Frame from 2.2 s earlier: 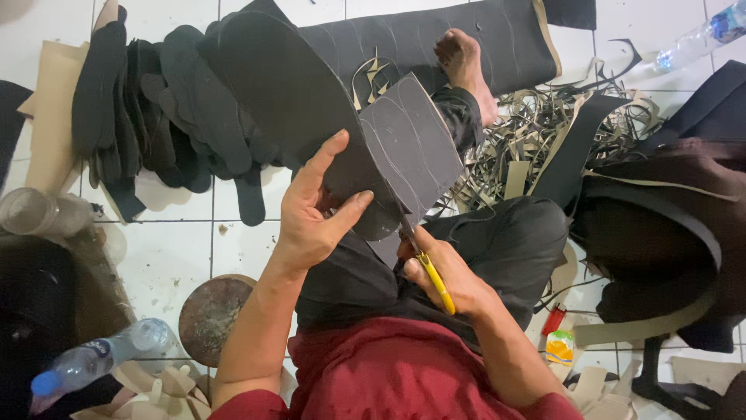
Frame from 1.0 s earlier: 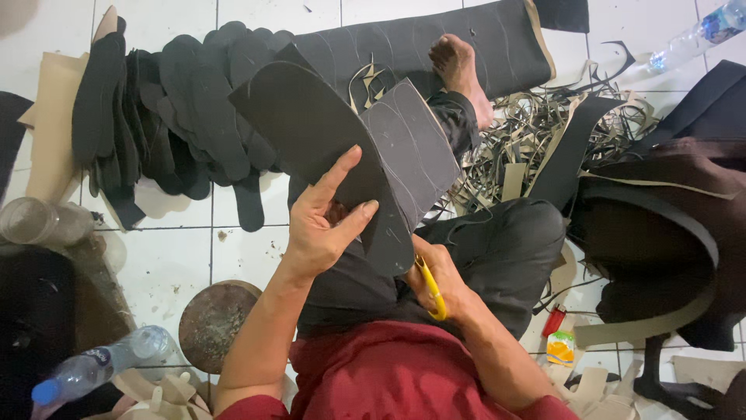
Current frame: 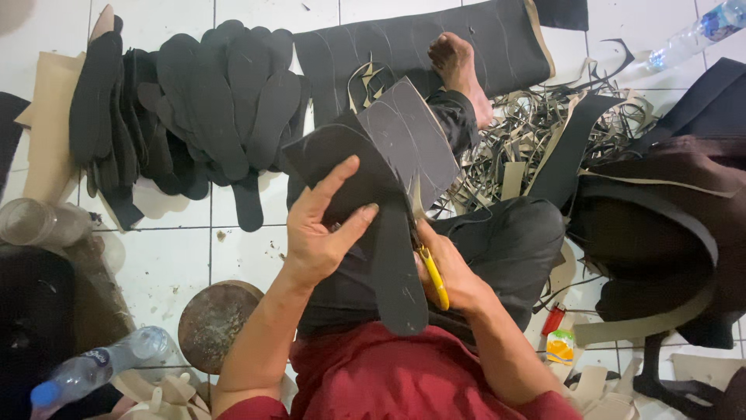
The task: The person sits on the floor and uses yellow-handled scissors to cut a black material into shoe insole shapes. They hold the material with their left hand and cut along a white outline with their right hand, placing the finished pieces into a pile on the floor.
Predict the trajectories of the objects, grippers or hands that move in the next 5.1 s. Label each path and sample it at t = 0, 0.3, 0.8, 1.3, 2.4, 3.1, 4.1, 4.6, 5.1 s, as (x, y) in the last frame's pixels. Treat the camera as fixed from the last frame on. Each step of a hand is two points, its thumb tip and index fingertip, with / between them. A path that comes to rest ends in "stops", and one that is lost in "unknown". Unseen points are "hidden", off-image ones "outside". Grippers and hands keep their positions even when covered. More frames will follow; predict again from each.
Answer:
yellow-handled scissors: (424, 252) (426, 249) (422, 248) (429, 245) (427, 242) (439, 245) (439, 256) (460, 226) (418, 242)
black insole piece: (375, 210) (374, 216) (371, 225) (373, 243) (364, 260) (340, 270) (323, 290) (319, 119) (315, 121)
left hand: (370, 212)/(351, 164) (367, 213)/(348, 163) (363, 212)/(352, 166) (373, 229)/(369, 183) (376, 239)/(381, 197) (360, 242)/(377, 199) (356, 264)/(389, 236) (261, 168)/(238, 166) (363, 194)/(342, 162)
right hand: (412, 252)/(404, 240) (416, 249)/(410, 251) (413, 254)/(411, 253) (417, 244)/(419, 252) (413, 249)/(412, 243) (426, 248)/(433, 254) (428, 262)/(442, 266) (448, 227)/(439, 244) (406, 252)/(393, 252)

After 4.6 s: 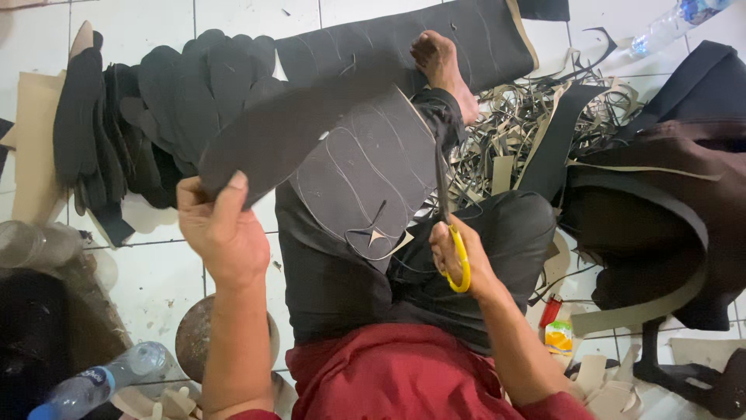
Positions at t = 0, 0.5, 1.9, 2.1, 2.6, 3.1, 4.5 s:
yellow-handled scissors: (449, 224) (407, 243) (411, 246) (412, 246) (409, 246) (415, 245) (485, 200)
black insole piece: (297, 126) (294, 129) (277, 126) (277, 124) (276, 127) (291, 130) (289, 156)
left hand: (242, 179)/(218, 178) (348, 198)/(324, 168) (369, 207)/(337, 168) (364, 205)/(333, 165) (339, 199)/(305, 157) (343, 209)/(314, 164) (313, 211)/(309, 191)
right hand: (436, 226)/(429, 243) (395, 254)/(383, 254) (396, 245)/(399, 253) (401, 245)/(404, 256) (397, 255)/(397, 254) (405, 243)/(405, 253) (480, 191)/(466, 211)

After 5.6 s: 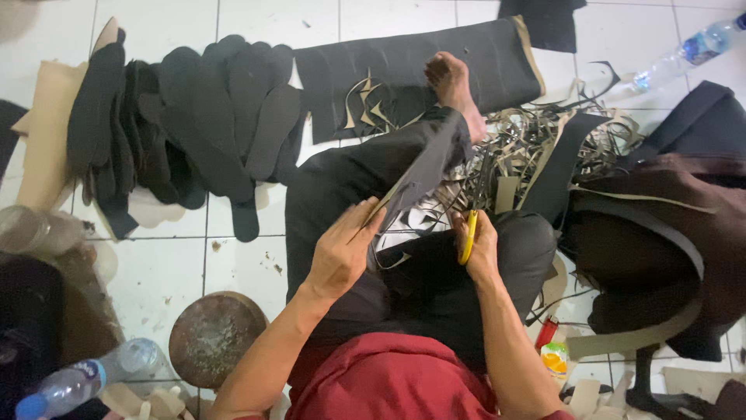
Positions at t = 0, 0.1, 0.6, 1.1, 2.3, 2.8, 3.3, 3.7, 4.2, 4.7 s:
yellow-handled scissors: (469, 228) (473, 229) (441, 259) (426, 281) (426, 279) (432, 280) (434, 293) (438, 295) (437, 297) (449, 321)
black sheet with white outlines: (414, 181) (427, 156) (345, 143) (345, 124) (364, 144) (368, 155) (365, 154) (373, 172) (358, 161) (369, 173)
left hand: (371, 229)/(387, 211) (368, 226)/(373, 201) (345, 192)/(316, 135) (342, 199)/(315, 132) (347, 212)/(347, 171) (362, 220)/(352, 165) (364, 218)/(349, 164) (297, 181)/(261, 104) (308, 184)/(314, 118) (316, 198)/(324, 131)
right hand: (456, 216)/(459, 221) (459, 216)/(462, 221) (429, 268)/(424, 272) (416, 289)/(411, 289) (407, 278)/(417, 286) (415, 283)/(406, 275) (408, 289)/(414, 286) (417, 293)/(422, 286) (411, 296)/(412, 292) (418, 305)/(420, 300)

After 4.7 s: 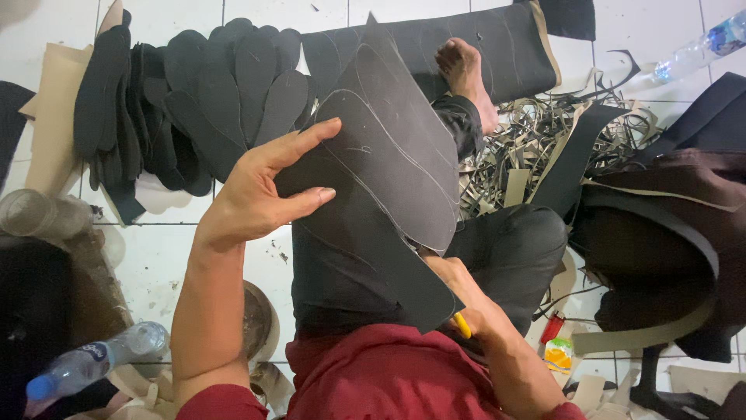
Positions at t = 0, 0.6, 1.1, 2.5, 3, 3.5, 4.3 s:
yellow-handled scissors: (458, 320) (472, 325) (434, 276) (397, 256) (414, 239) (419, 257) (422, 255)
black sheet with white outlines: (379, 169) (374, 183) (376, 178) (414, 154) stops
black insole piece: hidden hidden hidden (359, 276) (369, 234) (384, 230) (390, 233)
left hand: (324, 195)/(333, 126) (336, 209)/(347, 136) (336, 215)/(351, 145) (346, 256)/(347, 151) (370, 229)/(357, 180) (379, 218)/(361, 173) (383, 219)/(373, 193)
right hand: (427, 303)/(429, 298) (418, 299)/(416, 287) (422, 288)/(427, 290) (385, 258)/(398, 267) (398, 246)/(393, 253) (403, 262)/(386, 234) (412, 258)/(391, 233)

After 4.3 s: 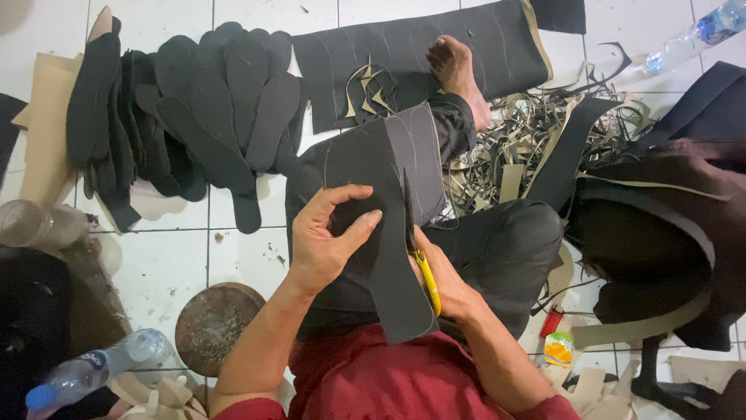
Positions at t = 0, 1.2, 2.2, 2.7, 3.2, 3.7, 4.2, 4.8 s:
yellow-handled scissors: (417, 252) (427, 252) (435, 240) (445, 243) (452, 250) (444, 229) (426, 242) (434, 248)
black insole piece: (382, 231) (374, 233) (377, 262) (360, 266) (336, 271) (307, 197) (295, 199) (283, 176)
left hand: (375, 217)/(364, 192) (370, 218)/(362, 182) (384, 246)/(390, 197) (373, 246)/(390, 203) (353, 252)/(380, 214) (343, 226)/(357, 195) (385, 210)/(382, 204) (388, 210)/(387, 204)
right hand: (407, 256)/(385, 232) (419, 251)/(421, 262) (422, 247)/(421, 242) (431, 245)/(429, 248) (435, 255)/(445, 261) (434, 236)/(427, 251) (414, 247)/(402, 242) (422, 243)/(416, 253)

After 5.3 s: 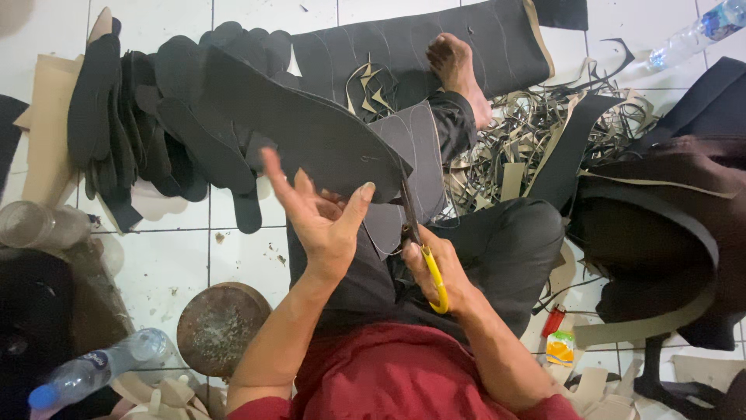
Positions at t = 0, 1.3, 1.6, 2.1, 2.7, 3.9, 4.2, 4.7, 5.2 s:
yellow-handled scissors: (421, 246) (430, 241) (431, 244) (425, 248) (426, 251) (432, 254) (434, 256) (436, 245) (425, 245)
black insole piece: (305, 126) (326, 127) (325, 122) (342, 154) (345, 161) (387, 218) (387, 227) (399, 242) (388, 242)
left hand: (370, 191)/(269, 158) (380, 221)/(368, 171) (373, 225)/(365, 171) (364, 202)/(337, 146) (361, 211)/(342, 153) (372, 203)/(358, 153) (376, 207)/(359, 156) (393, 225)/(384, 172) (384, 210)/(375, 169)
right hand: (411, 240)/(405, 254) (417, 241)/(411, 240) (421, 238)/(416, 250) (409, 252)/(416, 250) (416, 251)/(420, 261) (410, 265)/(405, 246) (411, 254)/(407, 258) (410, 259)/(408, 232) (417, 248)/(406, 241)

